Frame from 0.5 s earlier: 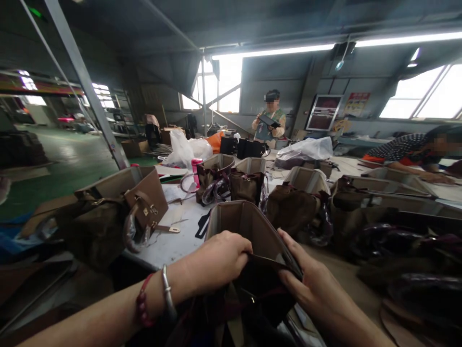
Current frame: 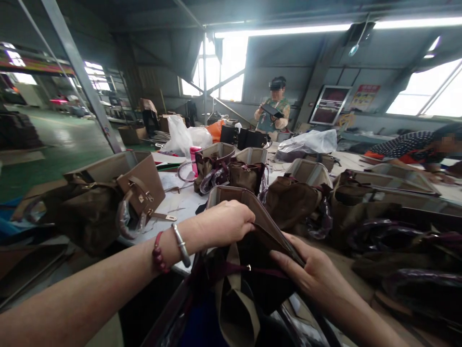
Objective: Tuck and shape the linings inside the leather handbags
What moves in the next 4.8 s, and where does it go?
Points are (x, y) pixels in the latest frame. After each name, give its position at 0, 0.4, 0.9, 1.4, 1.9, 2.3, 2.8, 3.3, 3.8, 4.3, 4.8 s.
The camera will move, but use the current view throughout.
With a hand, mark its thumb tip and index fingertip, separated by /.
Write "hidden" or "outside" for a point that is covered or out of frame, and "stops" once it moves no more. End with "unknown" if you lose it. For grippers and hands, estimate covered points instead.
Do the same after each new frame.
burgundy leather handbag with olive lining: (242, 270) (249, 265) (258, 257) (259, 253) (258, 248) (257, 252) (259, 255) (261, 256) (257, 257) (255, 259) (252, 253)
left hand: (255, 229)/(250, 235) (261, 225)/(262, 230) (261, 219)/(254, 221) (257, 212)/(253, 218) (260, 207)/(258, 212) (259, 208)/(257, 212) (260, 209)/(258, 214) (262, 209)/(258, 215) (262, 208)/(258, 215) (260, 209)/(256, 214) (258, 209)/(254, 213)
right hand: (274, 253)/(266, 232) (283, 247)/(271, 239) (287, 244)/(274, 236) (290, 244)/(277, 236) (289, 240)/(275, 229) (290, 242)/(276, 229) (291, 239)/(277, 231) (291, 236)/(278, 229) (290, 237)/(281, 229) (295, 241)/(278, 239) (279, 233)/(285, 250)

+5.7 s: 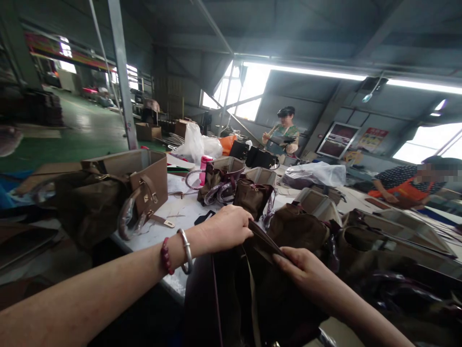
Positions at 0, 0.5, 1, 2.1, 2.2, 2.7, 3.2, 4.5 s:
burgundy leather handbag with olive lining: (249, 294) (248, 287) (250, 295) (252, 278) (251, 276) (258, 263) (259, 264) (271, 266)
left hand: (249, 232)/(248, 240) (249, 226)/(248, 233) (252, 226)/(248, 232) (252, 223)/(248, 230) (253, 223)/(248, 229) (254, 222)/(251, 229) (268, 216)/(264, 218) (280, 242)/(273, 247)
right hand: (271, 258)/(275, 271) (270, 257)/(273, 272) (271, 258)/(269, 260) (269, 256)/(273, 256) (270, 251)/(275, 258) (272, 247)/(281, 258) (298, 234)/(287, 239) (300, 246)/(298, 253)

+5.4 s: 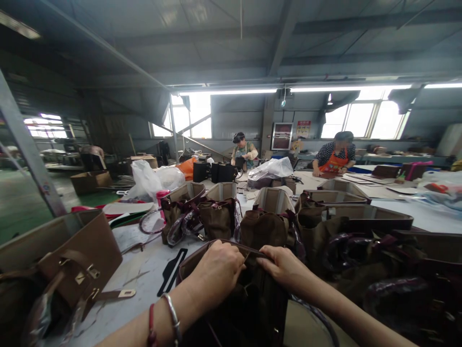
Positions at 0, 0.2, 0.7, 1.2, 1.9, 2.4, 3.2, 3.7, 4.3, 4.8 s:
burgundy leather handbag with olive lining: (237, 304) (235, 305) (232, 308) (228, 313) (229, 309) (227, 306) (226, 305) (225, 303) (224, 301) (221, 291)
left hand: (244, 265)/(240, 275) (246, 274)/(241, 284) (233, 254)/(230, 264) (233, 248)/(235, 257) (231, 247)/(235, 253) (223, 249)/(223, 254) (219, 249)/(220, 254) (218, 249)/(218, 257) (216, 249)/(217, 257) (216, 246)/(217, 253)
right hand: (260, 259)/(261, 268) (260, 258)/(260, 265) (257, 269)/(254, 264) (257, 264)/(256, 271) (254, 262)/(258, 273) (253, 262)/(258, 273) (250, 265)/(260, 277) (249, 264)/(257, 277) (244, 261)/(254, 271) (228, 252)/(234, 260)

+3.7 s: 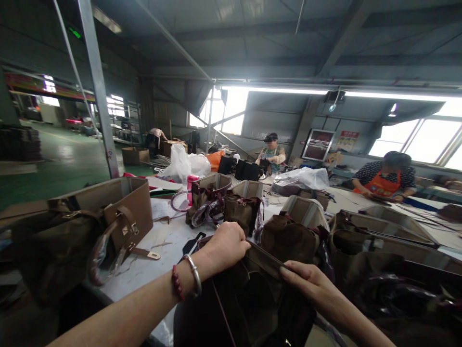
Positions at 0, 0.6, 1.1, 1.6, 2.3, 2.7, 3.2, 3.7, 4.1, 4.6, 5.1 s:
burgundy leather handbag with olive lining: (247, 299) (245, 296) (243, 285) (239, 296) (238, 301) (239, 290) (242, 287) stops
left hand: (245, 244)/(243, 252) (244, 243)/(242, 251) (244, 240)/(243, 248) (240, 250)/(237, 251) (219, 245)/(214, 257) (222, 236)/(221, 245) (226, 235)/(223, 240) (235, 246)/(236, 249) (225, 237)/(220, 241) (226, 232)/(222, 234) (227, 233)/(223, 233)
right hand: (280, 270)/(283, 285) (271, 264)/(279, 278) (254, 250)/(259, 260) (246, 252)/(253, 263) (242, 252)/(249, 264) (244, 247)/(249, 259) (245, 246)/(237, 243) (247, 244)/(239, 242) (245, 246)/(237, 243) (244, 244)/(238, 246) (245, 245)/(242, 248)

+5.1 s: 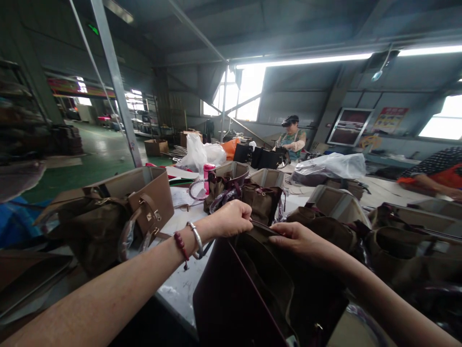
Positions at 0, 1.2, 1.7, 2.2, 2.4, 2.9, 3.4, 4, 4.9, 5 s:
burgundy leather handbag with olive lining: (269, 289) (267, 285) (253, 287) (239, 288) (255, 326) (278, 334) outside outside (253, 315) (250, 309)
right hand: (268, 240)/(264, 242) (256, 231)/(257, 239) unknown

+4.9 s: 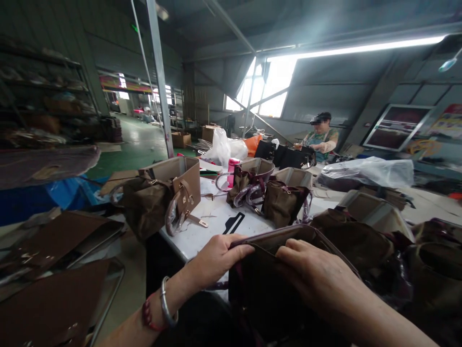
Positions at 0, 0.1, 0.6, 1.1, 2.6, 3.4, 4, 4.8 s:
burgundy leather handbag with olive lining: (289, 289) (285, 284) (285, 273) (286, 270) (288, 271) (296, 271) (296, 272) (302, 285)
left hand: (253, 246)/(259, 244) (252, 245)/(260, 242) (257, 238)/(265, 234) (262, 237)/(257, 248) (275, 239)/(270, 242) (279, 242)/(272, 244) (274, 244)/(271, 245) (294, 237)/(280, 242)
right hand: (279, 266)/(281, 274) (273, 261)/(280, 266) (279, 239)/(282, 249) (282, 236)/(285, 247) (290, 235)/(294, 244) (299, 230)/(300, 240) (300, 231)/(299, 235) (313, 238)/(311, 239)

